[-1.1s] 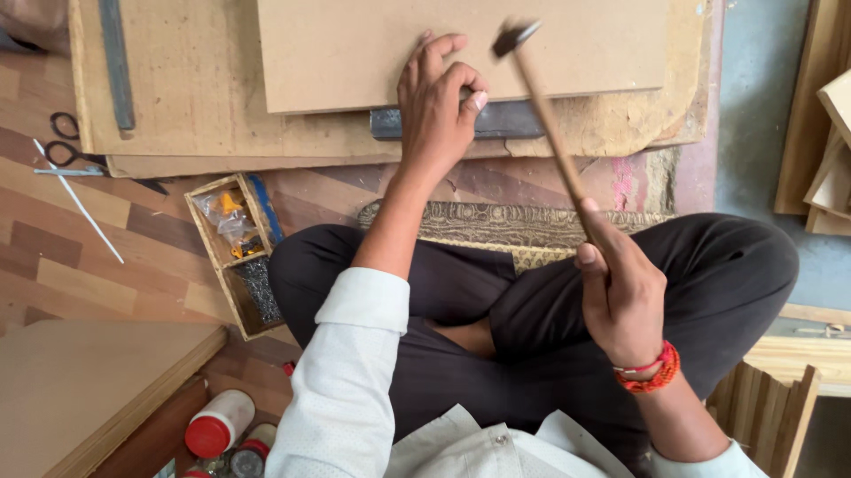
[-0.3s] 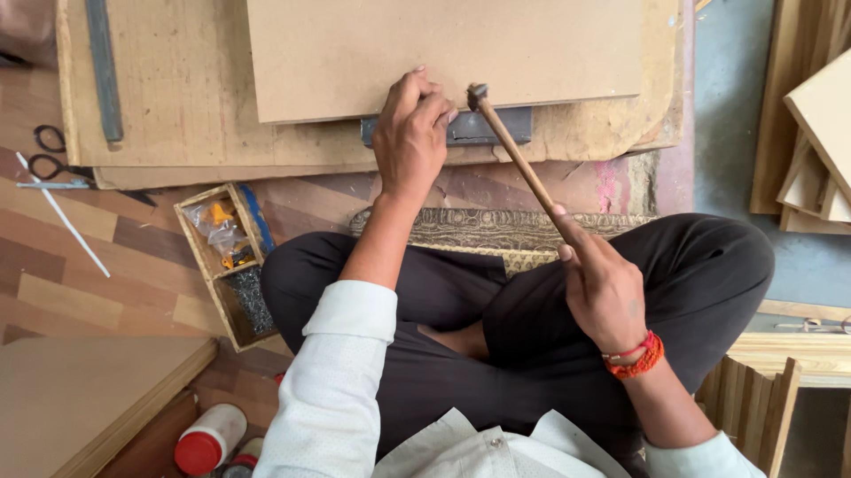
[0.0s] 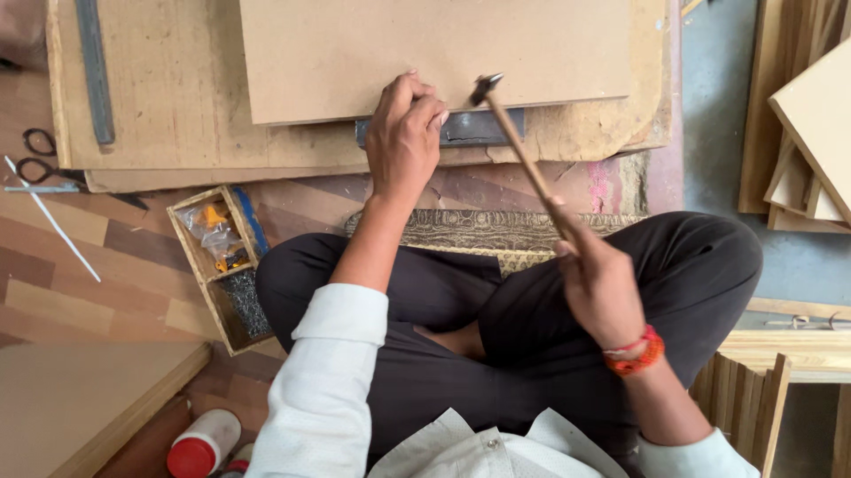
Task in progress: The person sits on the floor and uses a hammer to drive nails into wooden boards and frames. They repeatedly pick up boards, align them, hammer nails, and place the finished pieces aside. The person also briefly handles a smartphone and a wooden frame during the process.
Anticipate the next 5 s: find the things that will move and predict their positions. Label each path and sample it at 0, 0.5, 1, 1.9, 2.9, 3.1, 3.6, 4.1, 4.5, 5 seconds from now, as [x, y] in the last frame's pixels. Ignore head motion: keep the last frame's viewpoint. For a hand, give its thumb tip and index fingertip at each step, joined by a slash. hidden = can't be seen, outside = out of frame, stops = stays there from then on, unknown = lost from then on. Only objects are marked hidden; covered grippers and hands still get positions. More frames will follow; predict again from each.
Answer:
hammer with wooden handle: [529, 169] [640, 137] [599, 165] [515, 170] [524, 170] [508, 189] [460, 317] stops
square tan MDF board: [435, 48] [403, 51] [364, 61] [345, 57] [345, 57] [345, 57] [348, 24] [392, 6] outside [421, 34]
left hand: [443, 109]/[440, 109] [249, 295]/[248, 280] [257, 307]/[255, 303] [445, 114]/[437, 111] [426, 114]/[431, 107] [428, 111]/[432, 102] [330, 103]/[294, 93] [333, 96]/[309, 77] [249, 136]/[224, 107] [264, 307]/[259, 292]
right hand: [568, 248]/[564, 203] [669, 212]/[672, 164] [643, 242]/[641, 196] [558, 254]/[555, 214] [552, 249]/[551, 215] [540, 269]/[539, 226] [544, 194]/[536, 161] [523, 181]/[544, 150] [383, 215]/[359, 169] [538, 145]/[544, 119]

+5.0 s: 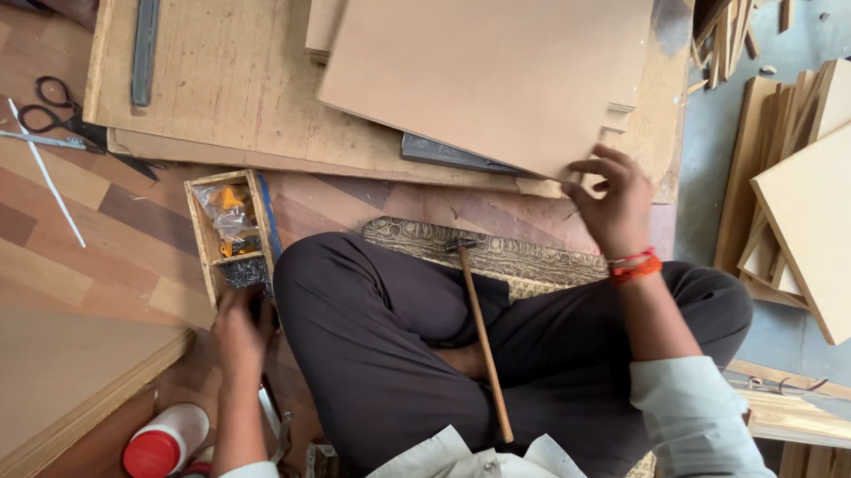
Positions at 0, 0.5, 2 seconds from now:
hammer with wooden handle: [483, 335] [483, 335] [563, 202]
square tan MDF board: [481, 66] [410, 65] [405, 62]
left hand: [263, 300]/[260, 284] [260, 297]/[257, 295] [497, 150]/[496, 146]
right hand: [563, 185]/[573, 163] [514, 155]/[522, 142] [559, 283]/[570, 245]

